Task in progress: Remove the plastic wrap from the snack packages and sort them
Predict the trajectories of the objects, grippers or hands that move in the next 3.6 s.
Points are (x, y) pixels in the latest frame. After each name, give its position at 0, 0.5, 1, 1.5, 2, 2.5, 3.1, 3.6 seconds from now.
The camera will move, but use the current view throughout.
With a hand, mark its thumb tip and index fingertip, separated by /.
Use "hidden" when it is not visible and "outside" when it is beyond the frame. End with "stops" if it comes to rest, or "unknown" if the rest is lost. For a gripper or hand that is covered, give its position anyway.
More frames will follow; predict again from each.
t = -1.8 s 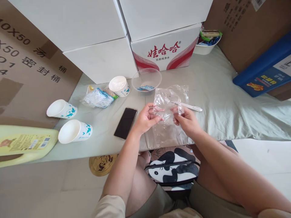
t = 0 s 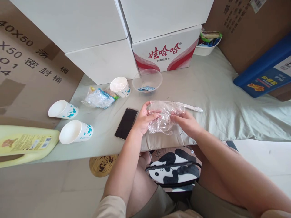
clear plastic wrap: (165, 116) (165, 116) (166, 114) (164, 110) (165, 114) (165, 117) (165, 118) (165, 112)
left hand: (161, 114)/(154, 104) (162, 115)/(159, 112) (162, 123)/(159, 117) (160, 114)/(156, 113) (161, 115)/(159, 115) (158, 113)/(157, 112) (159, 115)/(157, 113) (155, 111)/(149, 103)
right hand: (169, 116)/(169, 114) (167, 116)/(171, 118) (168, 115)/(172, 117) (168, 121)/(170, 113) (170, 115)/(173, 121) (176, 111)/(175, 113) (174, 112)/(175, 116) (171, 115)/(176, 111)

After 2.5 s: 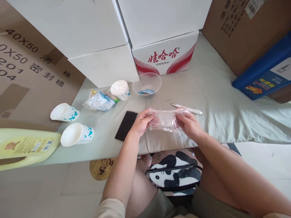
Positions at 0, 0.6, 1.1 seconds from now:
left hand: (158, 116)/(156, 115) (159, 118)/(157, 116) (155, 114)/(149, 106)

